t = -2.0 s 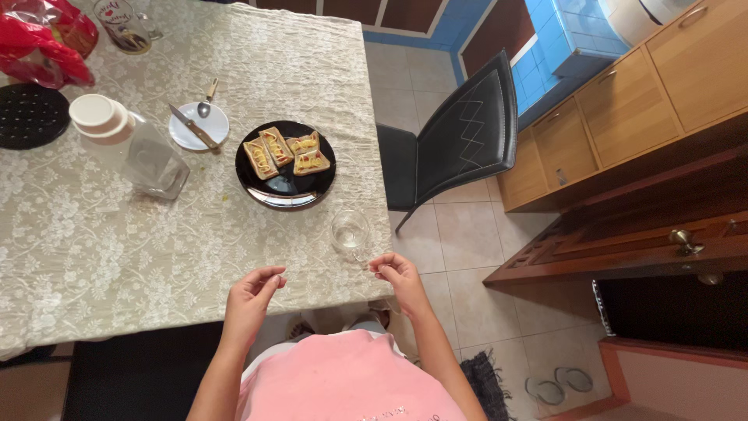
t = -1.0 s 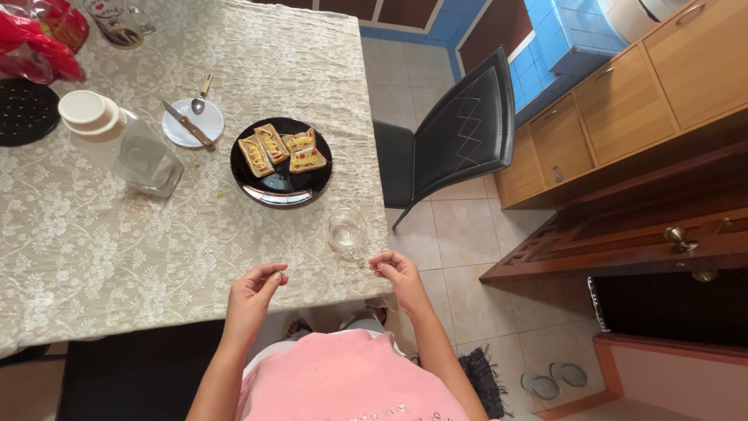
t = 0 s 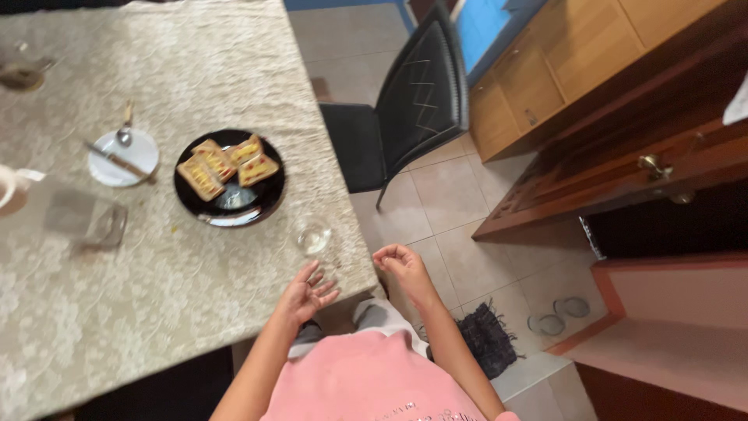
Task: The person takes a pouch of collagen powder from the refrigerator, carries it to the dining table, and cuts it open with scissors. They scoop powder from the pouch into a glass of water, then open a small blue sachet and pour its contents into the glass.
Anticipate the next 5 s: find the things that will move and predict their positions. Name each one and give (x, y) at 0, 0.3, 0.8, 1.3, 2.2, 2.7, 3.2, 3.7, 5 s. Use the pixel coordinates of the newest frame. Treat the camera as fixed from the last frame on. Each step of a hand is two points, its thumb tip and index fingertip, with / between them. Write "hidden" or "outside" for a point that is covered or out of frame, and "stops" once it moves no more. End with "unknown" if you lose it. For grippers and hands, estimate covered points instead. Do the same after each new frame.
clear glass mug: (312, 235) (312, 235) (427, 180) (522, 81) outside outside outside outside outside
left hand: (315, 264)/(314, 262) (311, 243)/(327, 251) (422, 199)/(433, 211) (504, 99)/(501, 117) outside outside outside outside outside
right hand: (385, 259)/(378, 255) (423, 243)/(417, 239) (536, 201)/(531, 197) (551, 105)/(546, 102) outside outside outside outside outside

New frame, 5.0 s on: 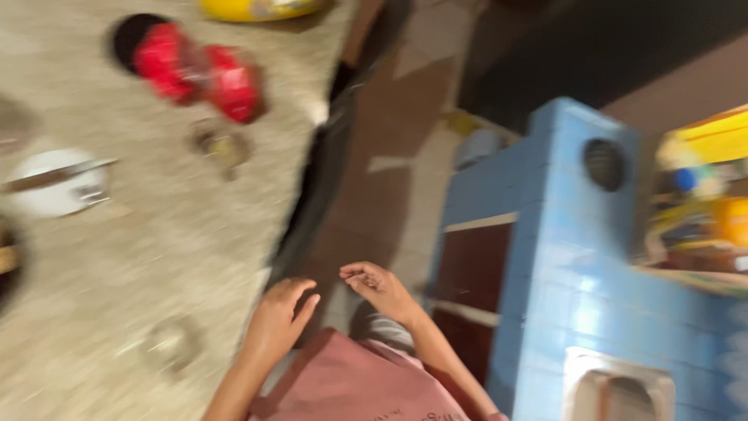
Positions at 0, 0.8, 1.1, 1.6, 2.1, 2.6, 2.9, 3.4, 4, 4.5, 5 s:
dark lower refrigerator door: hidden (514, 46) (514, 46) (514, 46) (514, 46) (540, 54) (531, 45) (554, 15) outside outside outside
left hand: (312, 301)/(309, 287) (433, 47)/(427, 49) outside outside outside outside outside outside outside outside outside
right hand: (353, 283)/(345, 272) (488, 75)/(483, 67) outside outside outside outside outside outside outside outside outside

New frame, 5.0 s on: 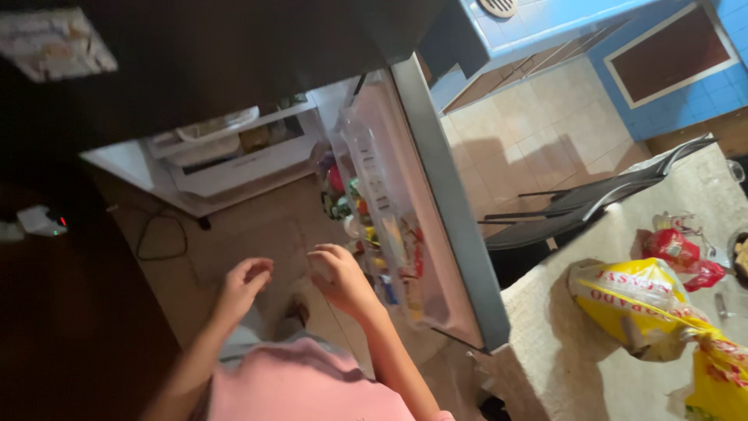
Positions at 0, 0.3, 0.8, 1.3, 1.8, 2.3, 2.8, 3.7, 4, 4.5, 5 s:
left hand: (266, 273)/(270, 264) (249, 245)/(255, 237) (273, 209)/(275, 204) (278, 192)/(281, 185) (255, 198)/(258, 193) (240, 199)/(238, 195) (245, 142)/(244, 134) (258, 93)/(252, 77) (251, 63)/(252, 59) (265, 62)/(263, 63) (253, 44)/(256, 44)
right hand: (313, 277)/(312, 255) (291, 243)/(290, 221) (284, 215)/(283, 203) (279, 187)/(278, 178) (264, 195)/(264, 187) (261, 199)/(260, 192) (271, 131)/(269, 122) (260, 95)/(287, 73) (279, 91)/(294, 77) (277, 93)/(286, 78) (272, 92)/(283, 77)

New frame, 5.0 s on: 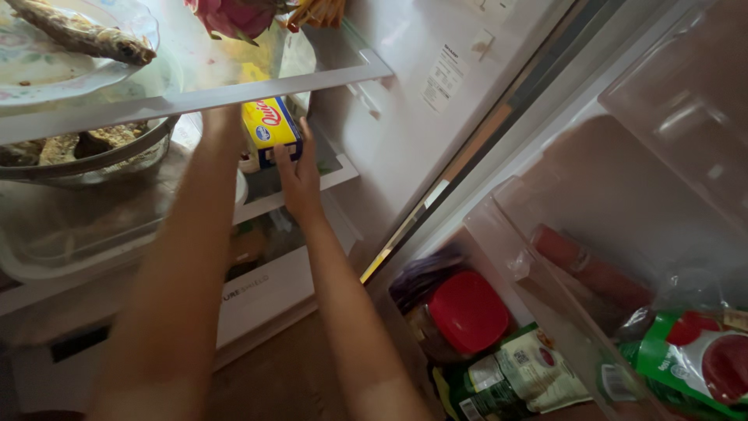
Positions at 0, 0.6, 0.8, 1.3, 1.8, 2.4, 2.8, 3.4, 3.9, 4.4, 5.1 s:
dark lower refrigerator door: (614, 240) (614, 240) (614, 240) (614, 240) (614, 240) (614, 240) (614, 240) outside outside hidden (281, 279)
yellow cheese box: (270, 125) (274, 126) (278, 125) (290, 127) (303, 128) (303, 128) hidden hidden hidden hidden hidden
pink and white collagen pouch: hidden hidden hidden (272, 125) (254, 265) (265, 264) (288, 379) hidden hidden hidden hidden
left hand: (238, 75)/(243, 80) (254, 90)/(255, 92) (262, 100)/(268, 101) (317, 189)/(298, 150) (267, 372)/(268, 326) (272, 364)/(275, 329) outside/(295, 417) unknown
right hand: (279, 146)/(300, 120) (277, 147)/(298, 121) (270, 150)/(297, 124) (283, 171)/(296, 148) (338, 325)/(346, 291) (329, 286)/(327, 258) outside/(448, 394) unknown

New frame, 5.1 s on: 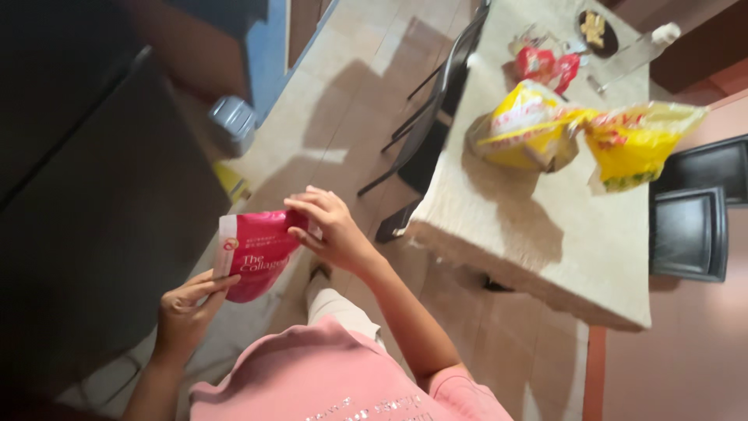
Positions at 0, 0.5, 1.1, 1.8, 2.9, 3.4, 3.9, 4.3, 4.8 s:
pink and white collagen pouch: (257, 249) (348, 123) outside outside outside outside outside outside outside
left hand: (226, 288)/(234, 275) (314, 146)/(312, 130) outside outside outside outside outside outside outside
right hand: (291, 231)/(287, 202) (367, 116)/(365, 108) outside outside outside outside outside outside outside

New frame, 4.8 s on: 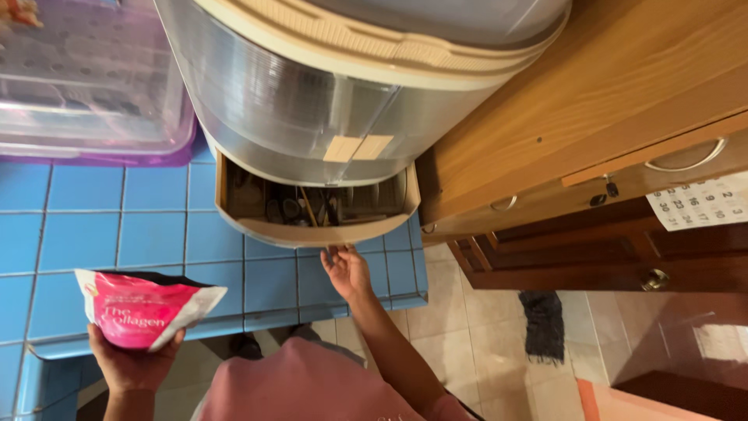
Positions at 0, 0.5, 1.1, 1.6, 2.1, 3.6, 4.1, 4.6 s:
pink and white collagen pouch: (145, 309) (154, 303) (183, 321) (275, 283) (288, 195) outside outside outside
beige cutlery drawer: (316, 218) (316, 236) (316, 236) (312, 230) (359, 195) hidden hidden hidden
black-handled scissors: (282, 207) (282, 207) (279, 223) (386, 264) (438, 281) outside outside outside
left hand: (88, 323)/(132, 293) (99, 309)/(147, 283) (132, 314)/(189, 287) (228, 269)/(263, 263) (244, 200)/(271, 187) outside outside outside
right hand: (341, 254)/(342, 236) (298, 277)/(294, 268) (280, 241)/(283, 225) (381, 293)/(380, 274) (399, 298)/(411, 293) outside outside outside

